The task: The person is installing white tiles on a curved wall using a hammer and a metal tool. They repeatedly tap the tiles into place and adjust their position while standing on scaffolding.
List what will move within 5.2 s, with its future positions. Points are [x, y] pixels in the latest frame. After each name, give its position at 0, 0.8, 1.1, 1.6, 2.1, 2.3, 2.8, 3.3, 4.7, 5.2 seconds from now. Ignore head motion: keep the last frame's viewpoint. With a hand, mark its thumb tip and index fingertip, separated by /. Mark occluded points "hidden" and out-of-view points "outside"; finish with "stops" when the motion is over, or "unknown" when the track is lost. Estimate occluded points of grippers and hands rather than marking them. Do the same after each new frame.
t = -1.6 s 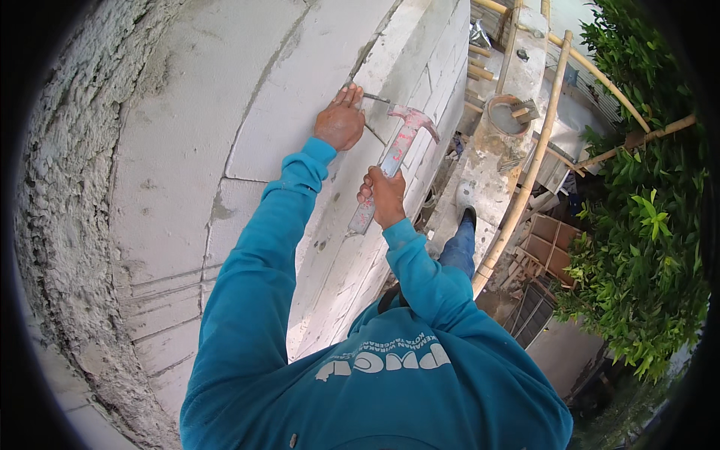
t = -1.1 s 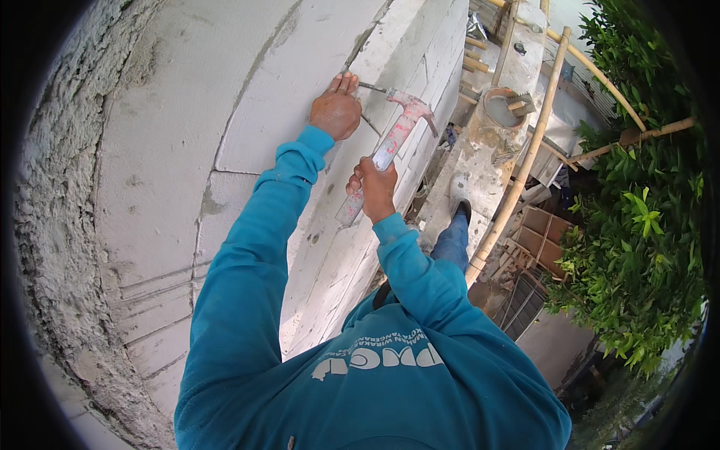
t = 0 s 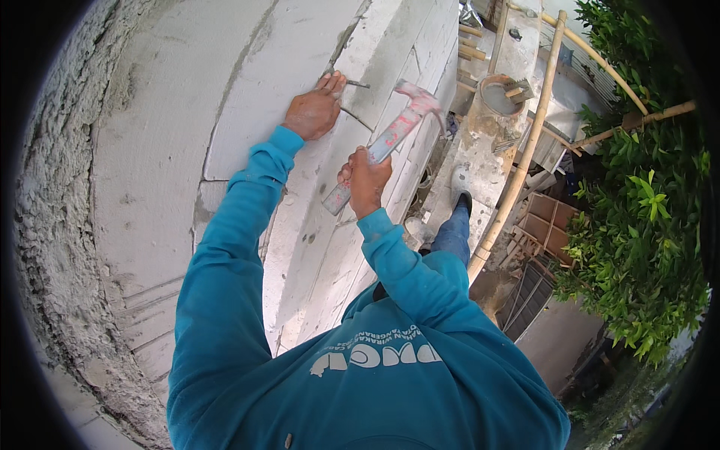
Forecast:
claw hammer with red-flecked metal handle: [386, 142] [479, 131] [369, 142] [402, 141] [435, 148] [402, 136] [384, 143] [382, 141] [370, 144] [377, 148]
right hand: [378, 149]/[385, 149] [456, 124]/[458, 129] [383, 143]/[388, 145] [387, 145]/[391, 147] [392, 141]/[397, 143] [381, 145]/[387, 144] [367, 152]/[374, 153] [369, 148]/[375, 147] [359, 156]/[366, 153] [359, 158]/[365, 160]

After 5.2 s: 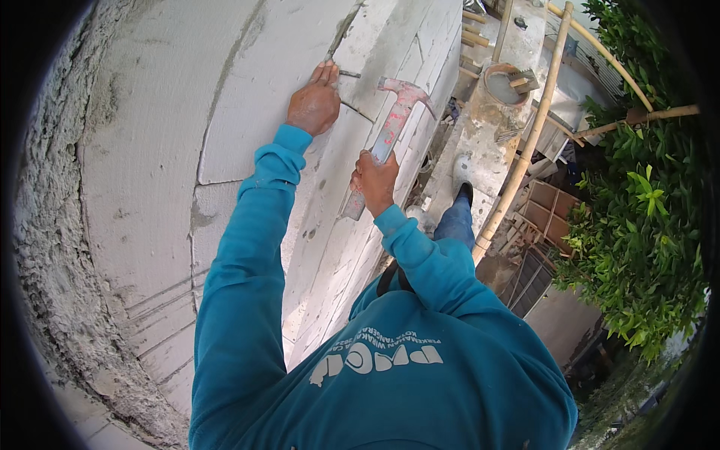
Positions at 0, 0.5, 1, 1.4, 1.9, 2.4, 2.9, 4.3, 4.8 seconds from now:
claw hammer with red-flecked metal handle: [386, 138] [383, 135] [465, 166] [472, 180] [495, 180] [500, 176] [505, 176] [498, 178] [495, 181]
bunch of short steel rods: hidden [512, 134] [512, 134] [512, 134] [512, 134] [514, 133] [514, 136] [478, 148] [477, 151]
left hand: [334, 91]/[336, 66] [332, 89]/[332, 65] [341, 88]/[343, 70] [462, 160]/[457, 163] [483, 148]/[479, 143] [505, 147]/[503, 140] [504, 144]/[503, 140] [482, 151]/[481, 145] [471, 163]/[471, 164]
right hand: [367, 148]/[373, 150] [359, 150]/[364, 150] [451, 172]/[453, 175] [462, 189]/[464, 194] [486, 179]/[486, 182] [493, 175]/[490, 179] [499, 175]/[495, 179] [490, 179]/[489, 181] [486, 179]/[485, 183]

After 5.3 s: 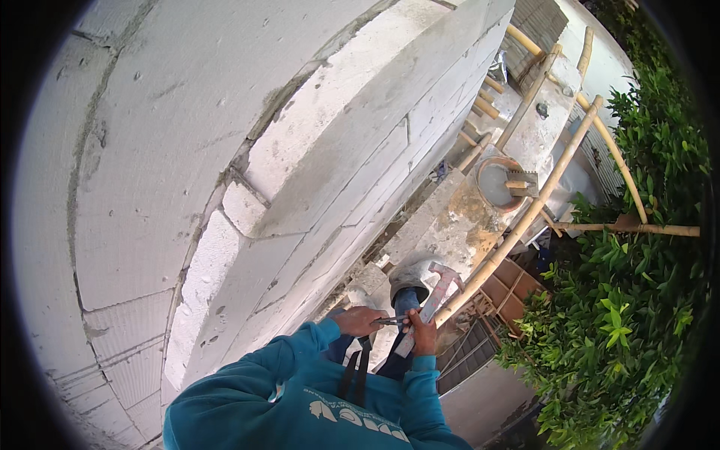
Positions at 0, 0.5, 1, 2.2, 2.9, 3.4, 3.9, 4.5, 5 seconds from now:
claw hammer with red-flecked metal handle: [431, 303] [447, 309] [326, 319] [366, 339] [377, 328] [367, 369] [361, 389] [327, 394] [302, 408]
bunch of short steel rods: [384, 322] [291, 339] [235, 335] [235, 293] [215, 322] [222, 332] [229, 333] [218, 350] [220, 348]
single short steel rod: hidden [377, 303] [251, 294] [241, 274] [234, 292] [238, 287] [235, 283] [225, 305] [223, 298]
left hand: [382, 328]/[387, 320] [331, 332]/[332, 330] [268, 309]/[290, 299] [232, 288]/[253, 289] [226, 300]/[251, 296] [233, 295]/[256, 294] [230, 288]/[248, 281] [221, 307]/[236, 304] [219, 300]/[233, 297]
right hand: [412, 310]/[416, 311] [414, 314]/[426, 307] [292, 331]/[315, 305] [354, 344]/[358, 337] [361, 330]/[365, 321] [353, 370]/[356, 364] [345, 387]/[348, 381] [314, 391]/[318, 386] [284, 406]/[292, 399]

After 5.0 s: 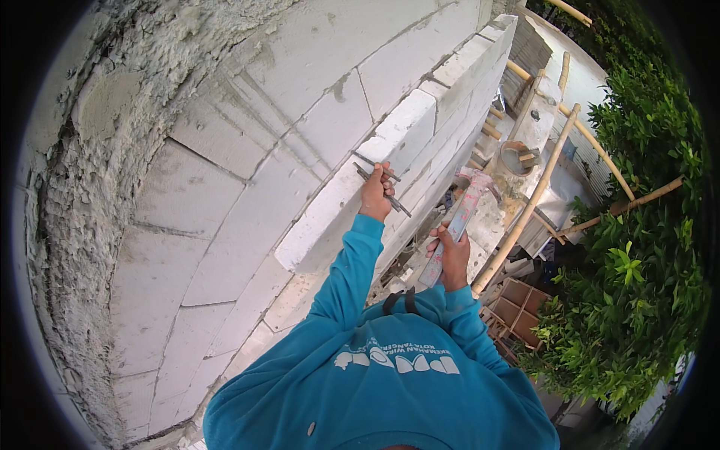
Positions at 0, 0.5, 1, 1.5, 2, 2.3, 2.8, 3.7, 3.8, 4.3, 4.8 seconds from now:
claw hammer with red-flecked metal handle: [458, 223] [404, 226] [398, 226] [399, 227] [395, 227] [440, 229] [388, 224] [477, 241] [454, 250] [471, 247] [472, 237]
bunch of short steel rods: [381, 189] [374, 188] [370, 188] [354, 197] [351, 174] [352, 170] [351, 165] [355, 170] stops
left hand: [376, 164]/[387, 164] [370, 161]/[382, 162] [368, 161]/[381, 164] [364, 175]/[373, 181] [355, 177]/[364, 157] [354, 176]/[364, 156] [350, 176]/[362, 156] stops
right hand: [442, 227]/[444, 225] [390, 239]/[394, 240] [382, 240]/[385, 241] [379, 240]/[384, 241] [378, 237]/[381, 237] [420, 227]/[421, 230] [369, 230]/[372, 232] [448, 223]/[446, 228] [422, 228]/[420, 233] [440, 227]/[439, 230] [446, 224]/[444, 231]

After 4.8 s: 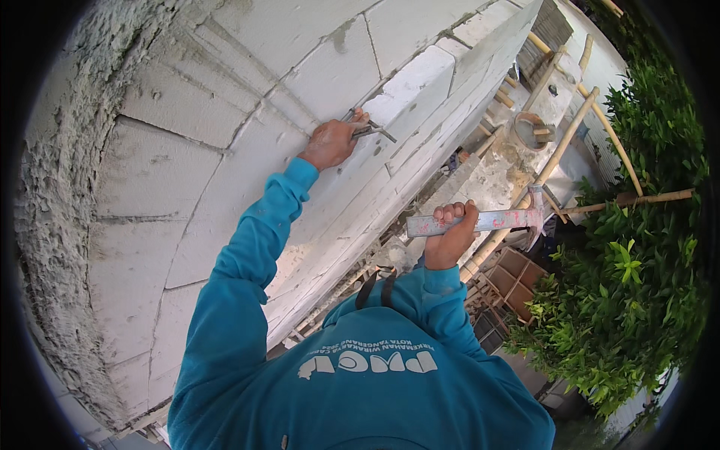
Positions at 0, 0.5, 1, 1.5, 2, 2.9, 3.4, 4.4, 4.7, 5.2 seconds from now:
claw hammer with red-flecked metal handle: [486, 220] [432, 210] [473, 239] [470, 231] [440, 136] [439, 141] [423, 142] [500, 236] [494, 261] [502, 248]
bunch of short steel rods: [358, 132] [367, 130] [371, 127] [319, 210] [288, 240] [296, 233] [285, 248] [286, 253] stops
left hand: [351, 141]/[368, 119] [355, 139]/[371, 117] [359, 134]/[373, 113] [322, 214]/[311, 190] [291, 230]/[283, 238] [292, 221]/[299, 224] [286, 233]/[301, 248] [284, 225]/[293, 245] stops
right hand: [458, 202]/[455, 209] [409, 211]/[410, 211] [465, 233]/[462, 234] [464, 231]/[458, 228] [433, 146]/[429, 146] [428, 142]/[432, 151] [419, 151]/[414, 156] [491, 223]/[487, 231] [478, 230]/[474, 235] [493, 227]/[488, 238]

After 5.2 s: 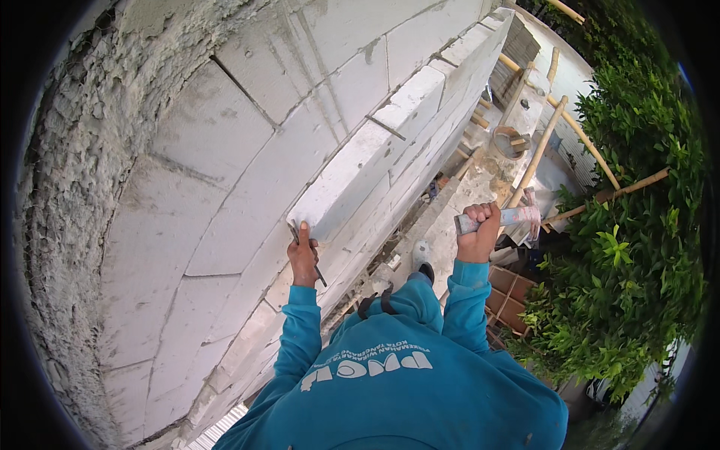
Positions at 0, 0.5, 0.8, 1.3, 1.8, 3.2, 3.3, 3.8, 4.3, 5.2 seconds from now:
claw hammer with red-flecked metal handle: [503, 218] [413, 192] [521, 238] [487, 214] [437, 189] [500, 216] [510, 231] [498, 216] [454, 194] [459, 214]
right hand: [492, 203]/[489, 212] [400, 197]/[403, 204] [501, 206]/[497, 217] [477, 201]/[477, 216] [429, 185]/[432, 198] [494, 197]/[492, 212] [495, 198]/[493, 209] [494, 200]/[493, 215] [447, 183]/[450, 200] [442, 188]/[440, 201]

